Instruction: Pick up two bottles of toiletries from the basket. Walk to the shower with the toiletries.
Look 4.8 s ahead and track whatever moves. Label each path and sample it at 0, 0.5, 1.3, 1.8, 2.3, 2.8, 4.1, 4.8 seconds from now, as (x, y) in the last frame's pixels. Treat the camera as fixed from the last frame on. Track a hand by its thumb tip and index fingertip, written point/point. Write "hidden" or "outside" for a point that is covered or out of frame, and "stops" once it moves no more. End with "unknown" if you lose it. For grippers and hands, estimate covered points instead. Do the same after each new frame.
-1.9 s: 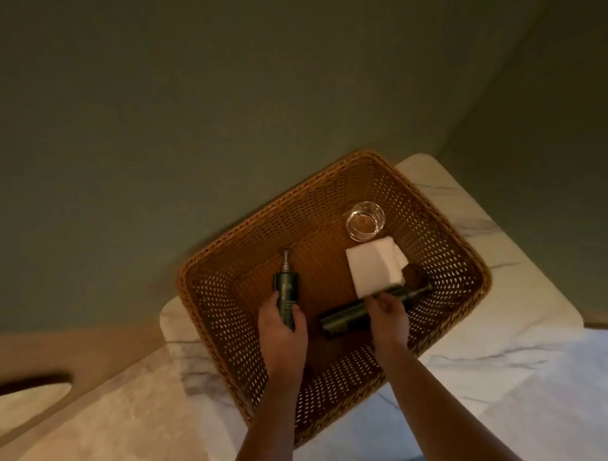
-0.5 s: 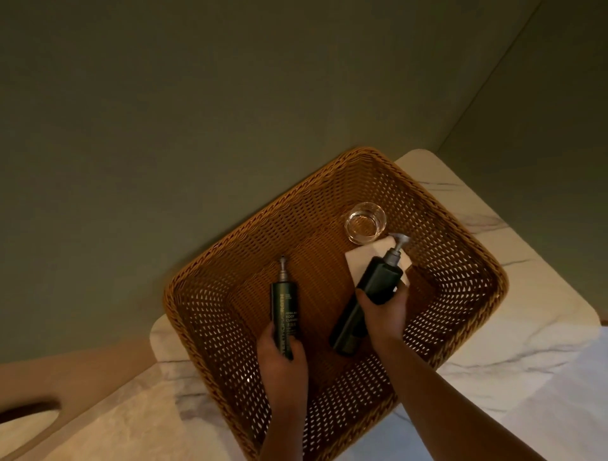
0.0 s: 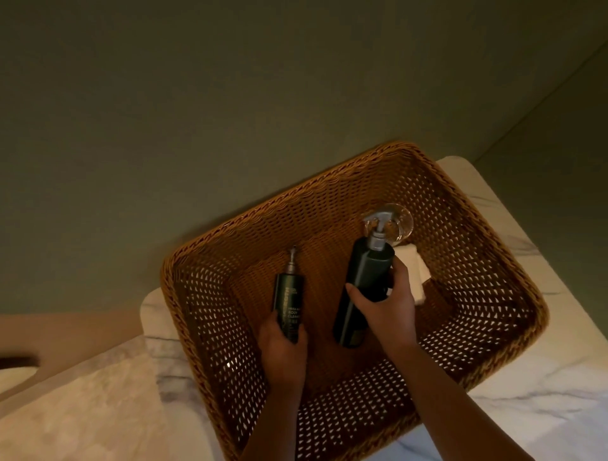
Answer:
green body cleanser pump bottle: (287, 314) (301, 322) (304, 342) outside hidden hidden hidden hidden
green shampoo pump bottle: (364, 289) (362, 285) (381, 298) outside hidden hidden hidden hidden
left hand: (303, 326)/(279, 311) (321, 318)/(295, 304) (327, 335)/(289, 314) outside unknown
right hand: (345, 288)/(379, 250) (344, 289)/(373, 249) (356, 310)/(392, 241) outside/(538, 356) unknown

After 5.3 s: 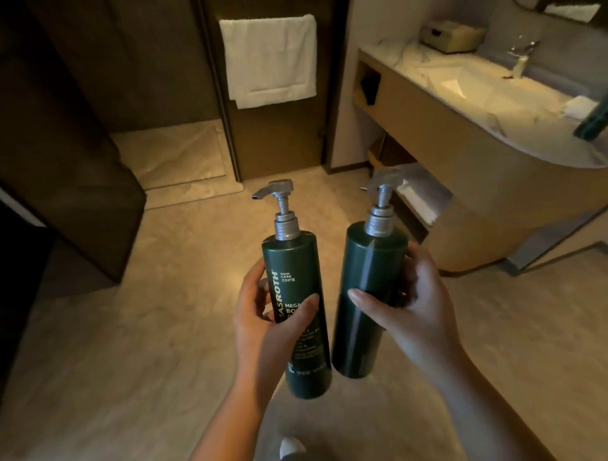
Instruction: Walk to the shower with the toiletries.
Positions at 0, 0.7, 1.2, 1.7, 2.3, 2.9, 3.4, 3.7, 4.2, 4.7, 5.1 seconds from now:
green body cleanser pump bottle: (298, 306) (229, 134) (184, 100) (94, 61) (96, 44) (113, 16) (95, 1) (88, 2) outside outside outside
green shampoo pump bottle: (368, 293) (264, 129) (212, 93) (120, 56) (121, 48) (135, 23) (112, 0) outside outside outside outside
left hand: (317, 304)/(276, 256) (239, 134)/(213, 108) (191, 94)/(167, 83) (103, 60)/(78, 49) (104, 47)/(83, 32) (117, 14)/(105, 9) (100, 0)/outside (93, 3)/outside outside outside outside
right hand: (347, 301)/(380, 239) (255, 132)/(266, 95) (203, 94)/(208, 65) (110, 56)/(112, 32) (112, 46)/(116, 29) (128, 23)/(131, 7) (106, 1)/outside outside outside outside outside

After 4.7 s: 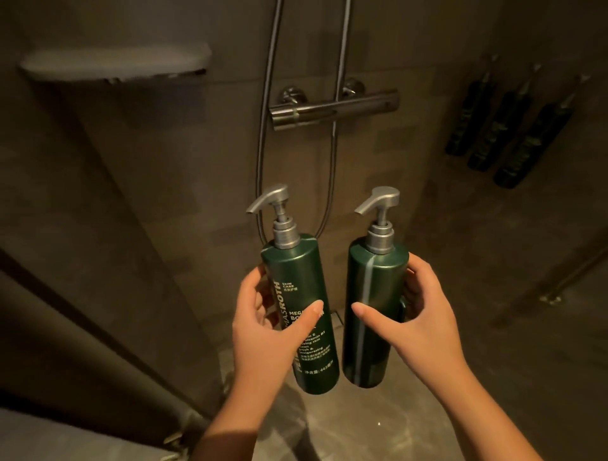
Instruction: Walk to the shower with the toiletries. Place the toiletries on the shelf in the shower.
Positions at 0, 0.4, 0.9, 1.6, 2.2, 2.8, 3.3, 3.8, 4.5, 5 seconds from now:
green body cleanser pump bottle: (302, 306) (196, 199) (119, 109) outside outside outside outside outside outside outside
green shampoo pump bottle: (372, 304) (284, 209) (211, 113) outside outside outside stops
left hand: (326, 314)/(279, 260) (224, 213)/(169, 164) (142, 110)/(80, 62) outside outside outside outside outside outside outside
right hand: (350, 311)/(384, 250) (259, 206)/(285, 145) (183, 95)/(207, 32) outside outside outside outside outside outside outside

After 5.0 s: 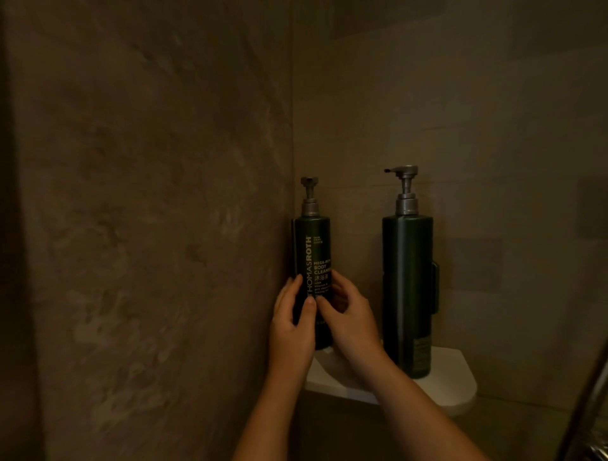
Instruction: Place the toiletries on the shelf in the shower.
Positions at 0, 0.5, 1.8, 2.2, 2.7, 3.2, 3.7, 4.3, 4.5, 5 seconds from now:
green shampoo pump bottle: (408, 287) (408, 287) (408, 287) (404, 285) (371, 281) (346, 279) stops
left hand: (310, 296)/(302, 268) (299, 309)/(295, 279) (379, 315)/(366, 284) (409, 316)/(391, 282) (373, 320)/(360, 288) (345, 319)/(339, 289) (336, 320)/(333, 291) (332, 323)/(331, 290) (333, 325)/(331, 293) (336, 327)/(336, 296)
right hand: (315, 296)/(324, 265) (307, 297)/(319, 266) (412, 306)/(427, 270) (412, 316)/(428, 275) (376, 316)/(389, 276) (352, 309)/(363, 271) (345, 308)/(358, 268) (342, 313)/(361, 271) stops

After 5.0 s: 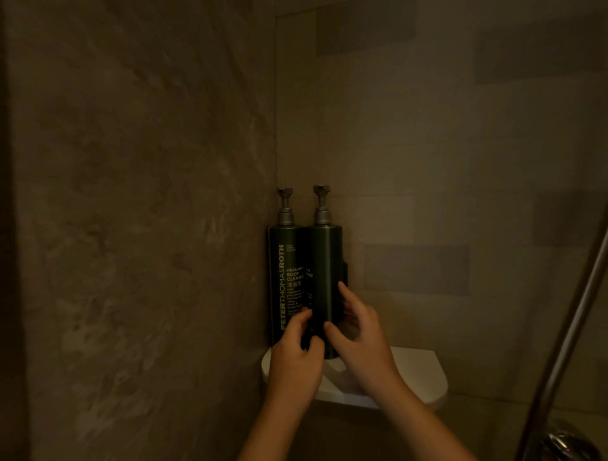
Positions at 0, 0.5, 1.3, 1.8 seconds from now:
left hand: (317, 333)/(318, 302) (302, 333)/(291, 302) (316, 339)/(315, 308) (317, 341)/(315, 308)

